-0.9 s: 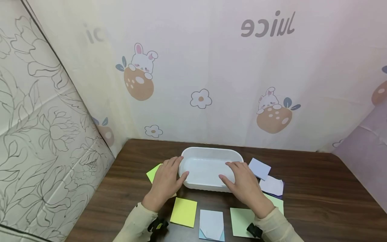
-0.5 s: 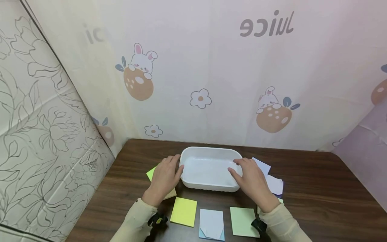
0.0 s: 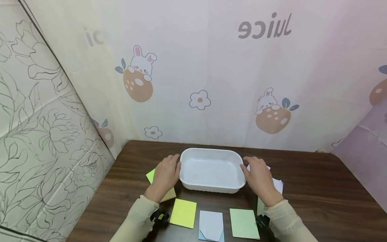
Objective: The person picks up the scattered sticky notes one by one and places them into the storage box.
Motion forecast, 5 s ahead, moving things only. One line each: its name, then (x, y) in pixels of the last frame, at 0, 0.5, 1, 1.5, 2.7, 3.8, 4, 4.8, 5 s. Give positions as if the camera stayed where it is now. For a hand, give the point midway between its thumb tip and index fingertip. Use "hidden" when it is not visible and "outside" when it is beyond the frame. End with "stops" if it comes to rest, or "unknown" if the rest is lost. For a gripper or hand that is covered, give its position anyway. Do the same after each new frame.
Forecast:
left hand: (186, 160) (186, 163) (187, 165) (188, 166) (192, 163) (209, 170) (213, 172) (227, 180) (230, 180)
right hand: (249, 164) (248, 169) (249, 169) (252, 172) (254, 167) (266, 167) (268, 168) (271, 168) (271, 168)

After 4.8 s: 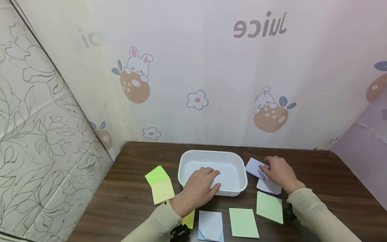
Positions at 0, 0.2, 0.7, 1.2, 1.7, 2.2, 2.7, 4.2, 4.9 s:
lavender-blue sticky note pad: (257, 169) (257, 169) (257, 169) (257, 169) (257, 169) (257, 168) (259, 165) (260, 160) (254, 159)
left hand: (226, 180) (228, 180) (235, 180) (238, 180) (241, 181) (241, 180) (243, 180) (248, 178) (246, 176)
right hand: (270, 167) (270, 167) (269, 166) (267, 168) (267, 168) (271, 165) (271, 162) (271, 156) (265, 155)

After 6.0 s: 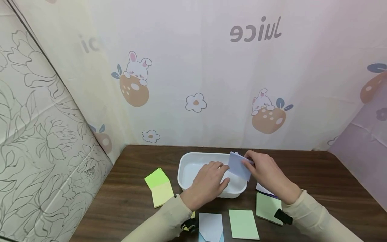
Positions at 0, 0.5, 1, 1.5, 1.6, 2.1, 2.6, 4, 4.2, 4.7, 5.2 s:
lavender-blue sticky note pad: (240, 166) (234, 168) (229, 170) (226, 171) (225, 171) (222, 176) (220, 180) stops
left hand: (235, 174) (230, 175) (225, 175) (220, 174) (220, 175) (217, 175) (214, 177) (211, 176) stops
right hand: (250, 163) (244, 165) (239, 167) (234, 168) (234, 169) (230, 173) (227, 177) (228, 177) (227, 178) (224, 177) (222, 176)

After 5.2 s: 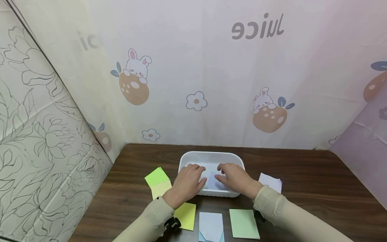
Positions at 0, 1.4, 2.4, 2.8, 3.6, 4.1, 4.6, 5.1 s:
left hand: (211, 175) (205, 175) (197, 174) (192, 174) (182, 172) (177, 174) (168, 173) (162, 174)
right hand: (223, 176) (216, 179) (209, 184) (205, 186) (199, 194) (191, 200) (185, 209) (179, 211)

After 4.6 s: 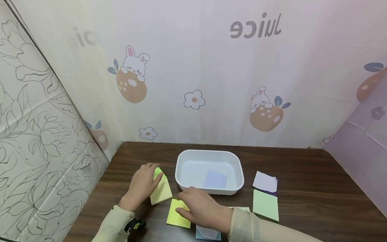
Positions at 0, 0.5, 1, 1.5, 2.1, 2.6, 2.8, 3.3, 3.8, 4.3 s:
left hand: (166, 171) (159, 172) (156, 176) (157, 177) (156, 176) (156, 175) (155, 173) (153, 169) stops
right hand: (183, 207) (176, 209) (173, 209) (172, 209) (171, 209) (171, 210) (171, 209) (170, 207) (168, 203) (166, 201)

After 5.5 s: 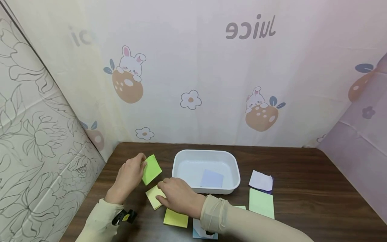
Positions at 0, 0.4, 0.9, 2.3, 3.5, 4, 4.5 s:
neon green sticky note pad: (151, 169) (153, 168) (156, 164) (165, 163) (175, 162) (179, 163) (181, 164)
left hand: (151, 163) (153, 162) (155, 156) (165, 156) (175, 156) (179, 156) (182, 158)
right hand: (165, 195) (168, 193) (168, 191) (175, 187) (184, 182) (187, 181) (191, 181)

